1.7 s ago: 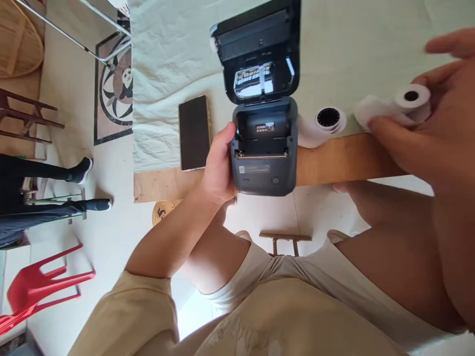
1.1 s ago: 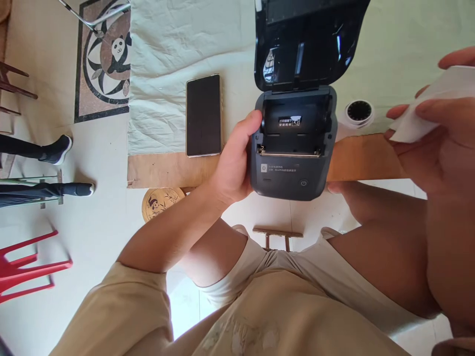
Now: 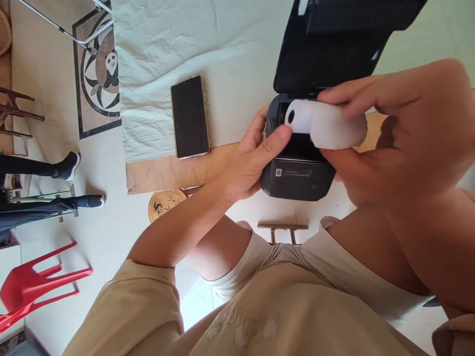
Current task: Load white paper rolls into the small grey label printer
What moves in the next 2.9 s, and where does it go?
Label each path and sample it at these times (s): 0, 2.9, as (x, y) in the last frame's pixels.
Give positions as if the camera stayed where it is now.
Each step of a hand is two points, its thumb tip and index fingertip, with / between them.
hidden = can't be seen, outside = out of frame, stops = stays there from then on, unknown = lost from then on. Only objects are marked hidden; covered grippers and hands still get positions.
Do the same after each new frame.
small grey label printer: (298, 150) (305, 135)

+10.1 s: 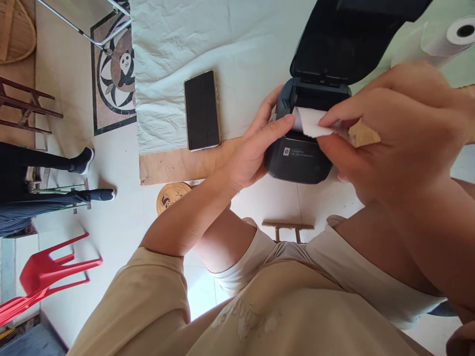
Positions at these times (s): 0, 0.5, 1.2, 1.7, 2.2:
small grey label printer: (306, 133) (308, 128) (311, 122) (316, 128) (313, 130)
thin white paper roll with wide black core: (318, 122) (310, 135) (303, 151) (301, 173) (302, 173)
left hand: (297, 100)/(299, 88) (293, 128)/(288, 81) (294, 136)/(288, 88) (304, 116)/(304, 100) (298, 126)/(290, 95)
right hand: (320, 124)/(310, 131) (312, 135)/(321, 103) (332, 130)/(321, 93) (336, 143)/(309, 92) (325, 149)/(306, 95)

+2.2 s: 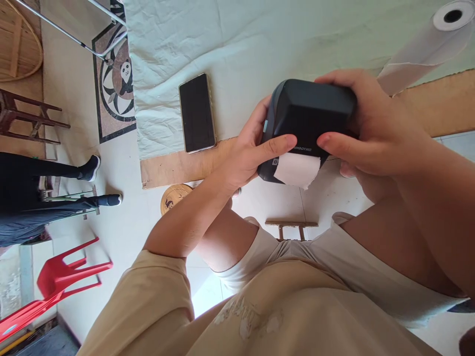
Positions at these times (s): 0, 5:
thick white paper roll with narrow core: (444, 32) (420, 50)
thin white paper roll with wide black core: (297, 170) (357, 83)
left hand: (290, 123)/(283, 93) (271, 105)/(284, 111)
right hand: (316, 146)/(297, 92) (416, 33)/(411, 39)

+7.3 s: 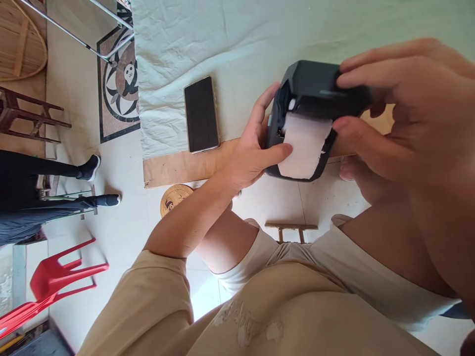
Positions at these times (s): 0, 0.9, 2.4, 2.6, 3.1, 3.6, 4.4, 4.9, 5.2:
small grey label printer: (310, 117) (307, 128) (303, 127) (300, 130) (300, 131) (304, 131) stops
thick white paper roll with narrow core: (306, 140) (297, 170) (307, 133) (307, 134) (381, 83) (470, 22) (448, 35) stops
thin white paper roll with wide black core: (365, 96) (365, 96) (365, 96) (365, 96) (365, 96) (365, 96) (358, 99) (385, 90) (359, 99)
left hand: (285, 121)/(261, 85) (304, 118)/(297, 106) (274, 103)/(296, 96) (279, 100)/(293, 92) (279, 108)/(285, 91) (287, 103)/(293, 114) (289, 102)/(291, 116) (287, 103)/(294, 108) (291, 104)/(297, 108)
right hand: (314, 120)/(307, 97) (309, 153)/(303, 100) (357, 97)/(336, 100) (315, 126)/(315, 110) unknown

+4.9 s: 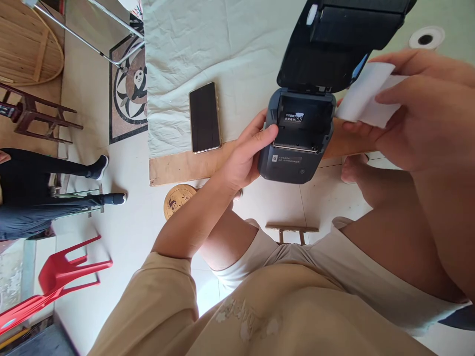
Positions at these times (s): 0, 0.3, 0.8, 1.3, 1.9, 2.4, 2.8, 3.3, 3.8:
small grey label printer: (297, 133) (298, 133) (293, 138) (293, 132) (297, 128) (305, 129) (302, 131) (298, 130) (299, 127)
thin white paper roll with wide black core: (367, 96) (343, 104) (310, 116) (292, 140) (297, 146) (293, 168) (289, 173) (293, 165) (286, 162)
left hand: (280, 108)/(289, 111) (283, 109)/(291, 112) (286, 111)/(289, 120) (294, 120)/(291, 110) (302, 135)/(281, 96) (299, 143)/(279, 94) (298, 133)/(289, 112) (276, 105)/(289, 113) (272, 96)/(287, 117)

